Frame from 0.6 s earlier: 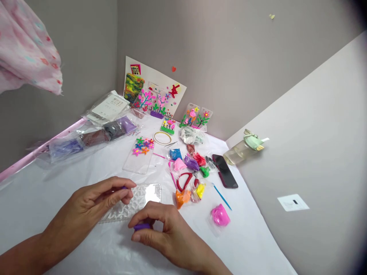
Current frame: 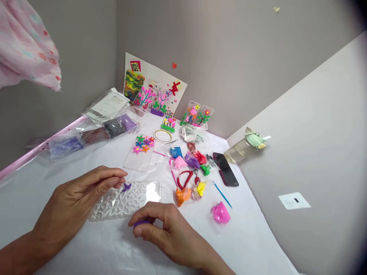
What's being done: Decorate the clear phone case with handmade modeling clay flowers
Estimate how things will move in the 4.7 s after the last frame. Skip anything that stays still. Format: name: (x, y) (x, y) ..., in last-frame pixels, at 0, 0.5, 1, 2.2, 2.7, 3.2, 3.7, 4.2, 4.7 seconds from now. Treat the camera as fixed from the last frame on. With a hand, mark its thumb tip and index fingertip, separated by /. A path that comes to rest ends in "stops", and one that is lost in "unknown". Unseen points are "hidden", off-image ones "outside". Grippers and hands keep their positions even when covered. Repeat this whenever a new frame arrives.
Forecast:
purple clay lump: (141, 224) (134, 244) (136, 225) (138, 228) (138, 228) (138, 228) (138, 228) (137, 228) (141, 206)
left hand: (121, 179)/(120, 178) (122, 182)/(105, 200) (130, 192)/(128, 193) (122, 183)/(115, 199) (118, 178)/(114, 187) (119, 179)/(113, 188) (119, 180)/(113, 190) (122, 186)/(121, 194) (131, 206)/(140, 207)
right hand: (129, 232)/(122, 231) (121, 264)/(120, 254) (123, 235)/(128, 229) (130, 196)/(130, 197) (129, 193)/(134, 195) (127, 193)/(133, 196) (124, 197)/(130, 194) (133, 234)/(138, 231) (126, 213)/(137, 206)

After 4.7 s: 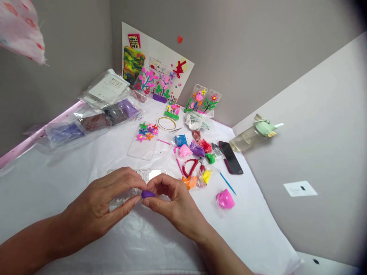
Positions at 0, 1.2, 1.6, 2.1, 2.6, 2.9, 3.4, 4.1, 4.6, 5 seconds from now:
purple clay lump: (149, 194) (141, 218) (143, 205) stops
left hand: (139, 194)/(147, 195) (137, 181)/(140, 180) (135, 178)/(135, 186) (133, 175)/(127, 188) (135, 176)/(132, 168) (131, 171)/(133, 163) (135, 179)/(137, 163) (113, 162)/(123, 159) (111, 157)/(118, 158) (125, 166)/(125, 169)
right hand: (135, 202)/(145, 194) (137, 225)/(134, 226) (138, 189)/(133, 194) (132, 187)/(131, 184) (133, 186)/(128, 177) (130, 187)/(129, 179) (126, 190)/(126, 183) (142, 176)/(139, 177) (138, 177)/(135, 177) (137, 178)/(136, 176)

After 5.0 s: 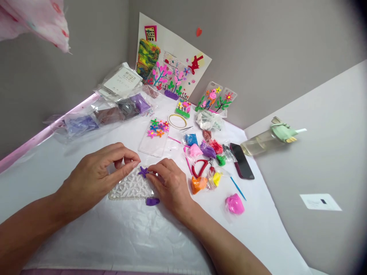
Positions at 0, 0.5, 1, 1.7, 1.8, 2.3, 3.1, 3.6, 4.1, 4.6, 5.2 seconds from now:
bag of hot pink clay: (235, 204) (235, 204) (235, 204) (235, 204) (235, 204) (236, 206) (208, 198) (199, 201) (199, 200) (194, 204) (212, 210)
left hand: (138, 162)/(137, 164) (136, 168)/(141, 169) (138, 170)/(135, 174) (138, 172)/(136, 177) (139, 172)/(137, 173) (139, 171)/(140, 175) (185, 194)/(192, 197) (176, 195)/(179, 192) (177, 189)/(184, 193) (174, 192)/(180, 198) (149, 165)/(152, 165)
right hand: (147, 174)/(146, 172) (147, 174)/(146, 173) (148, 175)/(146, 173) (148, 177)/(147, 175) (151, 178)/(150, 179) (238, 210)/(225, 199) (199, 205)/(199, 189) (192, 200)/(191, 201) (191, 198)/(192, 206) (187, 202)/(190, 211) (210, 216)/(193, 198)

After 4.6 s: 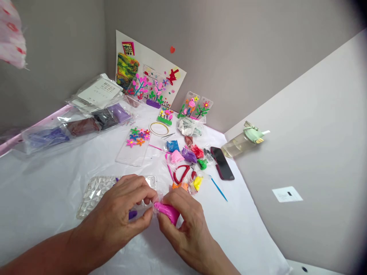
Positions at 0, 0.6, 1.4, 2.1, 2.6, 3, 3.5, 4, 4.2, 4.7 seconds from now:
purple clay flower: (117, 180) (117, 180) (117, 180) (117, 180) (117, 180) (117, 180) (117, 180) (127, 183) (132, 190) (132, 194)
bag of hot pink clay: (166, 212) (185, 216) (189, 220) (193, 223) stops
left hand: (149, 202)/(155, 207) (122, 175)/(128, 175) (112, 172)/(113, 177) (117, 182)/(120, 182) (116, 180)/(124, 184) (117, 182)/(120, 184) (115, 178)/(120, 177) (121, 182)/(123, 181) (127, 188)/(129, 189) (131, 190)/(132, 192)
right hand: (162, 210)/(163, 219) (186, 222)/(168, 206) (147, 204)/(139, 206) (146, 198)/(138, 201) (145, 199)/(138, 202) (145, 199)/(138, 202) (145, 199)/(139, 201) (145, 192)/(141, 188) (137, 193)/(137, 185) (132, 196)/(133, 195)

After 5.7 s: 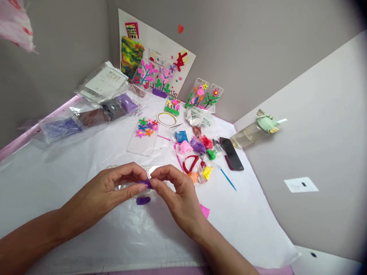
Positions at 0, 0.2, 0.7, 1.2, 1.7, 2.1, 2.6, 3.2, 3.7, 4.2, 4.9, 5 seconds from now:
left hand: (149, 184)/(148, 185) (147, 180)/(149, 176) (147, 179)/(146, 182) (146, 180)/(146, 183) (146, 183)/(145, 186) (144, 178)/(143, 180) (145, 181)/(144, 183) (144, 180)/(144, 181) (145, 179)/(144, 181) (145, 180)/(145, 182) (149, 185)/(148, 189) (147, 182)/(148, 184)
right hand: (150, 180)/(150, 179) (150, 179)/(151, 177) (147, 184)/(151, 184) (147, 187)/(149, 187) (148, 187)/(149, 187) (146, 189)/(154, 190) (151, 185)/(149, 187) (147, 188)/(149, 184) (145, 187)/(155, 182) (150, 181)/(153, 183) (151, 182)/(152, 183) (152, 180)/(153, 179)

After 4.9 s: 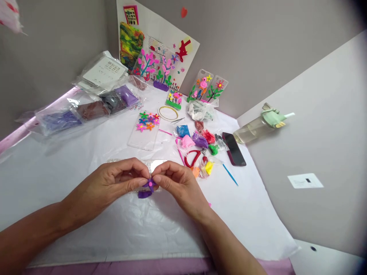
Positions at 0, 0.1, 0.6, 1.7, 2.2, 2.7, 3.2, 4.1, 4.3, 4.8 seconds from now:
purple clay flower: (150, 184) (150, 179) (150, 178) (148, 178) (148, 176) (149, 177) (150, 176) (152, 175) (151, 174) (154, 164)
left hand: (150, 179)/(150, 183) (149, 176)/(149, 178) (149, 176)/(149, 177) (148, 175)/(148, 175) (151, 177)/(149, 180) (151, 177)/(150, 178) (147, 173)/(148, 175) (149, 176)/(147, 178) (150, 174)/(147, 177) (151, 164)/(149, 169)
right hand: (152, 176)/(153, 177) (153, 174)/(154, 173) (148, 182)/(155, 178) (144, 185)/(151, 176) (143, 186)/(154, 177) (145, 184)/(154, 178) (151, 175)/(156, 174) (143, 184)/(152, 164) (147, 180)/(156, 168) (155, 163)/(161, 162)

